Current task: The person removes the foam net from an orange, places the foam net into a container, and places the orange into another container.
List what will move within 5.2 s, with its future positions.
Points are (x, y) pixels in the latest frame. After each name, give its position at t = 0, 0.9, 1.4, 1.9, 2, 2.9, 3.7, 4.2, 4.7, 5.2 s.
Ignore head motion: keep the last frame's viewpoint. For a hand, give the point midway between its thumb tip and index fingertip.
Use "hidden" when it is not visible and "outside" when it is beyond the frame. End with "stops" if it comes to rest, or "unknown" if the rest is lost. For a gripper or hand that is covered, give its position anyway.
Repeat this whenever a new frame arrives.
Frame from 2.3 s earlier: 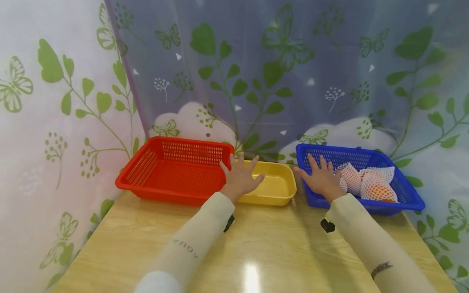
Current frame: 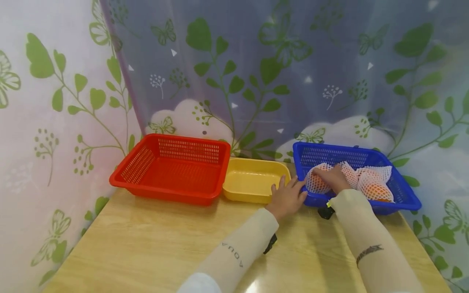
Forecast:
orange: (321, 179) (312, 166) (288, 184) (277, 196) (277, 198) (266, 215) (268, 220) (261, 226) (258, 232) (258, 232)
white foam net: (320, 179) (313, 172) (288, 195) (274, 205) (274, 208) (266, 223) (270, 226) (262, 232) (258, 236) (260, 238)
left hand: (303, 184) (288, 162) (281, 174) (272, 190) (271, 192) (262, 208) (264, 213) (257, 219) stops
right hand: (322, 167) (308, 160) (288, 178) (276, 194) (275, 196) (265, 210) (266, 216) (260, 221) (262, 219) (260, 217)

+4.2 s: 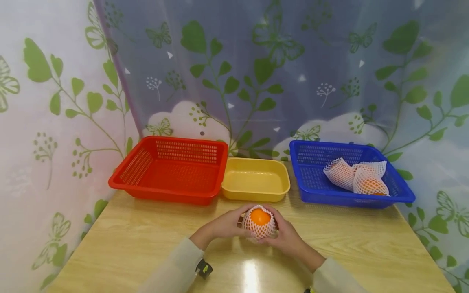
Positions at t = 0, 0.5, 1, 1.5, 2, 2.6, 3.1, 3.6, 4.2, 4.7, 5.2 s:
orange: (259, 222) (257, 228) (257, 229) (257, 229) (258, 229) (256, 228) (255, 228) (255, 230) stops

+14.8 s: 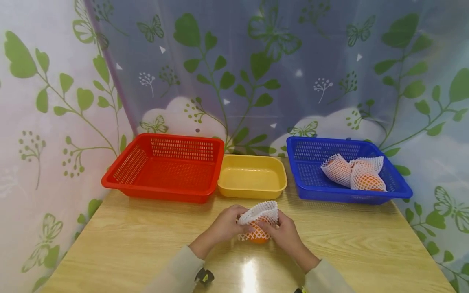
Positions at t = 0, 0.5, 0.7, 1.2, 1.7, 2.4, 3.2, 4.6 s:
white foam net: (259, 220) (259, 218) (259, 218) (261, 219) (261, 217) (264, 216) (263, 219) (271, 213)
right hand: (259, 215) (259, 218) (259, 217) (261, 217) (261, 213) (262, 219) (266, 218) (275, 210)

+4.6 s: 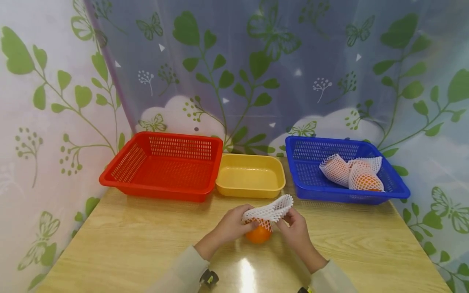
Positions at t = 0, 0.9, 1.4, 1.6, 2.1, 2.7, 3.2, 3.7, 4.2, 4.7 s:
orange: (259, 230) (259, 232) (257, 232) (257, 231) (257, 232) (259, 233) (258, 232) (255, 234) (248, 240) (235, 227)
white foam net: (269, 212) (269, 206) (268, 177) (265, 170) (260, 170) (261, 172) (259, 174) (260, 176) (264, 176) (264, 176)
left hand: (258, 216) (262, 218) (258, 222) (258, 221) (258, 223) (260, 223) (258, 223) (256, 228) (250, 231) (232, 215)
right hand: (273, 209) (274, 201) (273, 177) (271, 168) (267, 168) (268, 164) (264, 168) (257, 165) (237, 169) (221, 179)

